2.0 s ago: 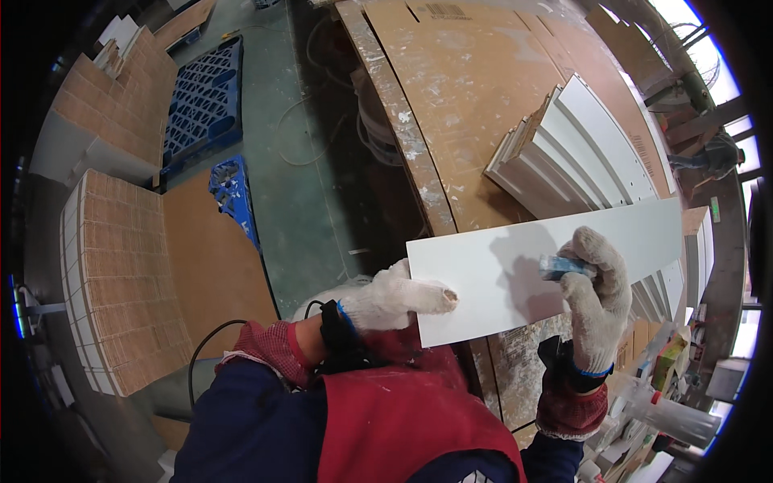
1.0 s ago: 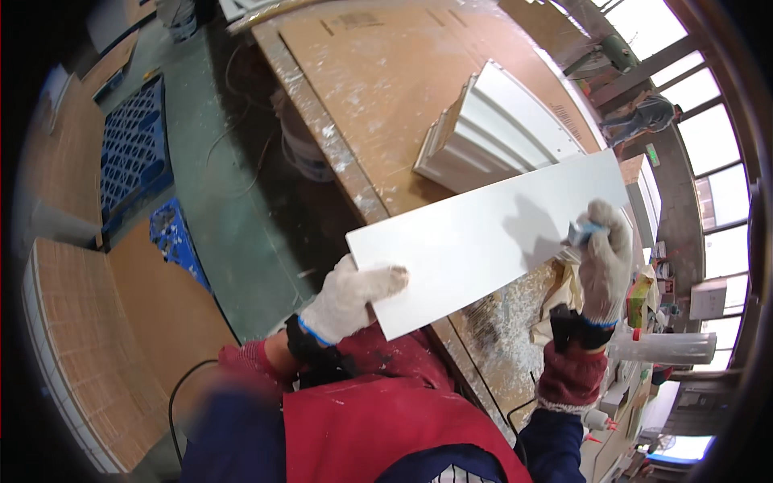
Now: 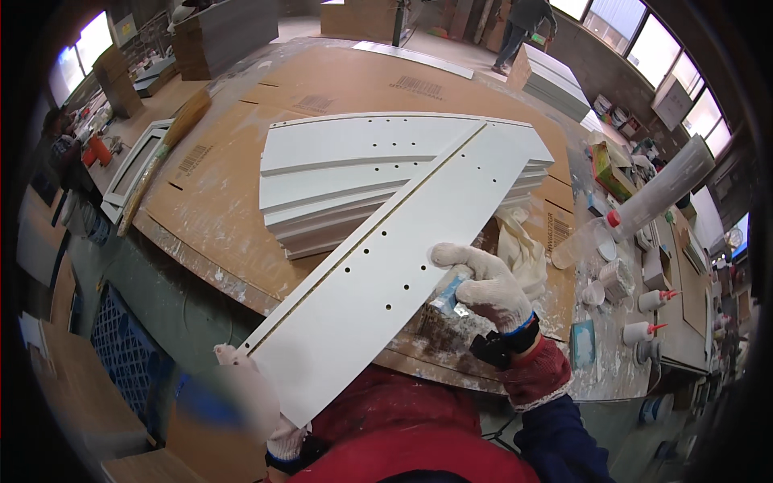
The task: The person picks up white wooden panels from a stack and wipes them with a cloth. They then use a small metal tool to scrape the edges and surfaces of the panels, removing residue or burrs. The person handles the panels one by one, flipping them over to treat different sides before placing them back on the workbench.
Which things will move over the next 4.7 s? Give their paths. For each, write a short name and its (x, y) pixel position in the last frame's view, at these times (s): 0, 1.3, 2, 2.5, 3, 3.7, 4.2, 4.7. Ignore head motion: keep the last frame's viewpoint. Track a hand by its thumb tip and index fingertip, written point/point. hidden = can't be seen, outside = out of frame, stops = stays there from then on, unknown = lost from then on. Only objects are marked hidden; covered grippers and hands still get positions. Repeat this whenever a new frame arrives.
white drilled wooden panel: (393, 260) (401, 241) (413, 249) (409, 259) (417, 261) (431, 268) (428, 273) (425, 267)
small blue sanding block: (451, 291) (531, 154) (545, 155) (437, 157) (518, 105) hidden hidden hidden
left hand: (283, 371)/(237, 350) (295, 368)/(302, 354) (304, 369)/(310, 356) (312, 363)/(322, 347) (318, 369)/(322, 348) (342, 376)/(338, 353) (342, 384)/(342, 360) (342, 383)/(336, 357)
right hand: (463, 291)/(436, 257) (537, 145)/(540, 135) (549, 147)/(552, 138) (444, 148)/(437, 136) (525, 96)/(519, 96) (265, 339)/(246, 346) (253, 341)/(240, 345) (246, 339)/(231, 341)

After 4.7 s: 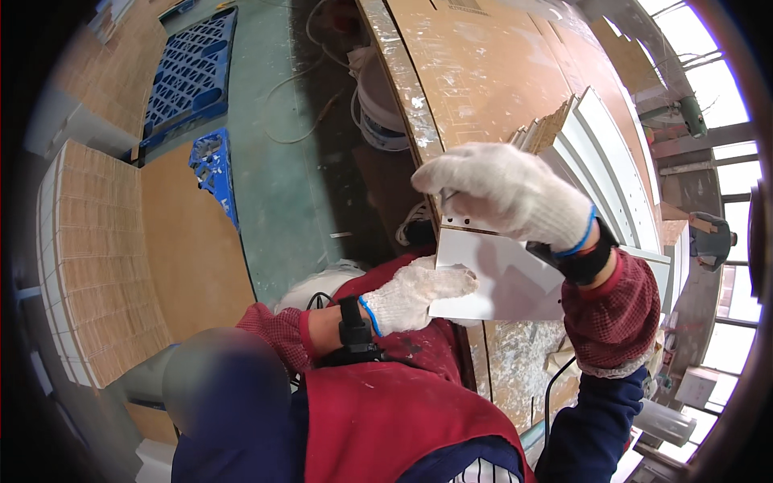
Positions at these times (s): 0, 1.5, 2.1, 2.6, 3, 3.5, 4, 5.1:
white drilled wooden panel: (550, 287) (450, 23) (453, 40) stops
white drilled wooden panel: (624, 157) (624, 157) (624, 157) (624, 157) (622, 209) (537, 195) (566, 267) (549, 253)
small blue sanding block: hidden (647, 359) (615, 377) (656, 327) (655, 315) (626, 348) (565, 344) (565, 344)
thin metal scraper blade: (528, 328) (528, 328) (528, 328) (528, 328) (528, 328) (528, 328) (534, 319) (571, 275)
left hand: (445, 308)/(476, 289) (318, 49)/(334, 48) (306, 17)/(304, 30) (588, 93)/(564, 70) (589, 109)/(576, 96) (482, 79)/(473, 80) (490, 223)/(491, 228) (421, 272)/(435, 220)
right hand: (452, 197)/(435, 182) (649, 375)/(663, 354) (631, 372)/(627, 365) (659, 333)/(655, 332) (658, 323)/(654, 321) (626, 358)/(628, 354) (521, 340)/(540, 330) (568, 309)/(572, 297)

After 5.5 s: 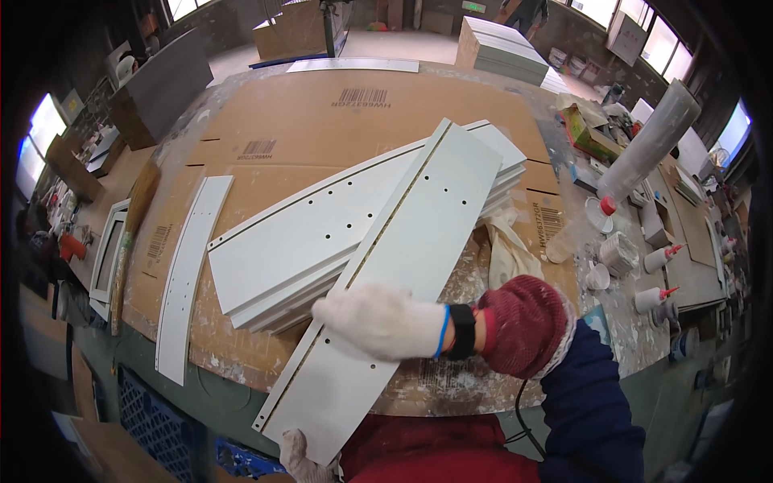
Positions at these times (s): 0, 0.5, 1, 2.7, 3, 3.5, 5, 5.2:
white drilled wooden panel: (389, 280) (382, 290) (382, 288) (382, 355) (389, 324) (406, 308) (365, 274) (366, 274)
thin metal scraper blade: (436, 223) (493, 117) (346, 354) (349, 306) (283, 454) hidden (370, 327) (360, 317)
left hand: (290, 433)/(298, 422) (285, 440)/(294, 426) (303, 440)/(291, 417) (317, 437)/(328, 412) (357, 444)/(339, 413) (312, 438)/(337, 412) (282, 432)/(288, 414) (277, 432)/(286, 415)
right hand: (345, 324)/(335, 314) (502, 130)/(503, 123) (383, 372)/(372, 363) (370, 350)/(369, 341) (334, 455)/(317, 453) (478, 294)/(463, 276) (411, 336)/(403, 328) (395, 320)/(390, 315)

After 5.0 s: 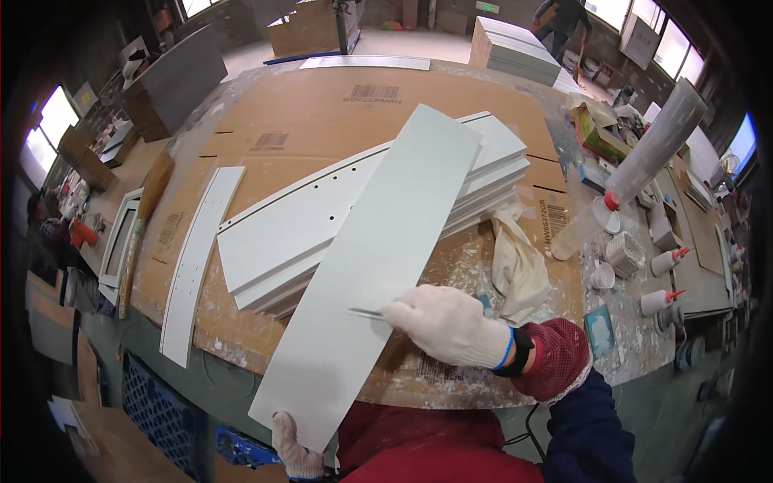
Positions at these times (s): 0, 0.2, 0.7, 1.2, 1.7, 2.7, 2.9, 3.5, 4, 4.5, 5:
white drilled wooden panel: (368, 266) (370, 265) (375, 272) (384, 272) (360, 315) (345, 332) (340, 339) (345, 341) (348, 342) (354, 335) (382, 293)
thin metal scraper blade: (368, 314) (359, 303) (490, 109) (473, 97) (413, 173) (341, 439) (351, 387) (343, 406) (348, 397) (352, 442) (392, 340)
left hand: (278, 417)/(285, 400) (274, 417)/(285, 401) (271, 426)/(288, 412) (280, 422)/(295, 407) (268, 416)/(289, 388) (270, 400)/(298, 367) (265, 404)/(294, 368) (270, 405)/(306, 369) (274, 402)/(310, 362) (277, 402)/(309, 365) (299, 397)/(312, 378)
right hand: (408, 323)/(401, 316) (393, 307)/(388, 302) (498, 121)/(501, 119) (481, 104)/(486, 100) (428, 185)/(428, 179) (372, 439)/(360, 439) (376, 403)/(374, 405) (373, 423)/(355, 419) (380, 408)/(363, 399) (387, 448)/(366, 442) (427, 351)/(407, 344)

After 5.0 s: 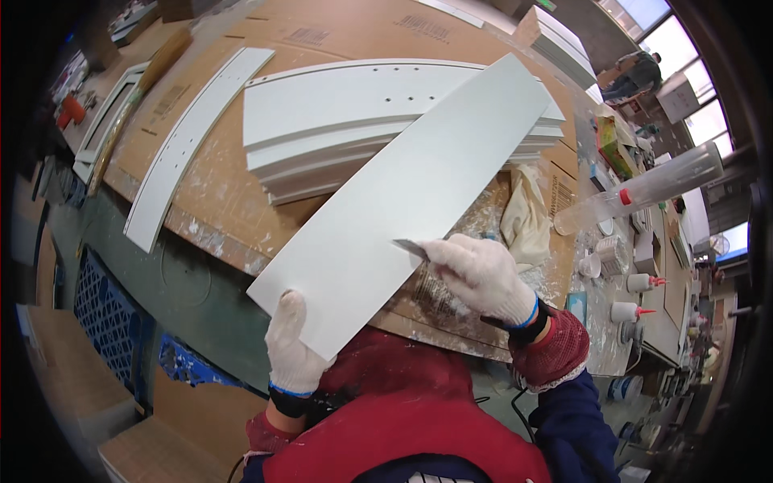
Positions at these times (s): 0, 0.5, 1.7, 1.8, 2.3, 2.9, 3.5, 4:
white drilled wooden panel: (411, 196) (414, 188) (400, 182) (389, 184) (392, 185) (388, 185) (407, 176) (402, 182)
thin metal scraper blade: (411, 248) (542, 119) (558, 101) (515, 99) (558, 107) (535, 100) hidden hidden
left hand: (286, 297)/(303, 276) (262, 303)/(276, 281) (230, 308)/(231, 294) (222, 319)/(228, 306) (220, 313)/(219, 300) (214, 318)/(223, 298) (237, 299)/(259, 271) (277, 307)/(262, 283)
right hand: (443, 268)/(428, 254) (543, 137)/(542, 124) (558, 109)/(558, 103) (521, 122)/(516, 112) (553, 122)/(551, 112) (543, 121)/(541, 111) (368, 370)/(357, 365) (359, 350)/(354, 336)

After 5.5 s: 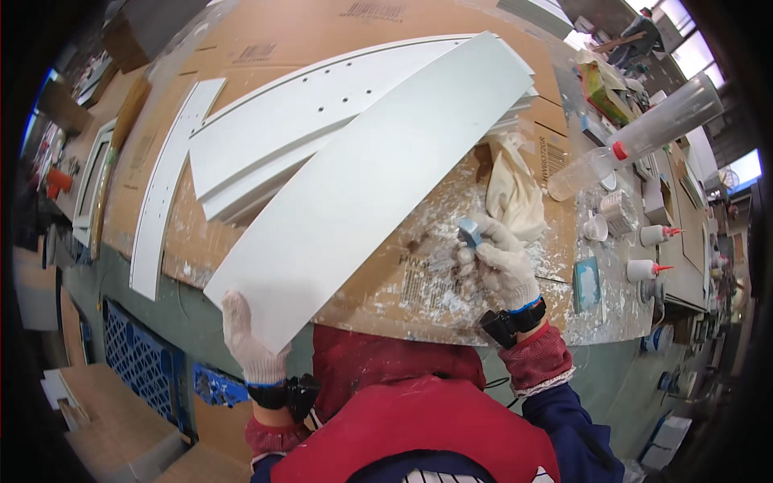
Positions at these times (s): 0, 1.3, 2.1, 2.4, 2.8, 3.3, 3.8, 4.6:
white drilled wooden panel: (368, 179) (381, 164) (379, 177) (384, 180) (385, 174) (398, 175) (390, 178) (386, 178)
small blue sanding block: (470, 233) (498, 130) (446, 217) (417, 262) (506, 46) (491, 23) (492, 22) (483, 35)
left hand: (234, 301)/(240, 278) (234, 313)/(240, 289) (254, 309)/(268, 288) (249, 310)/(265, 285) (248, 310)/(259, 290) (243, 328)/(252, 304) (241, 334)/(258, 314) (228, 336)/(244, 319)
right hand: (486, 244)/(473, 221) (500, 137)/(501, 116) (322, 379)/(301, 369) (423, 270)/(412, 246) (512, 44)/(514, 35) (494, 17)/(490, 10) (493, 20)/(487, 10) (486, 29)/(480, 20)

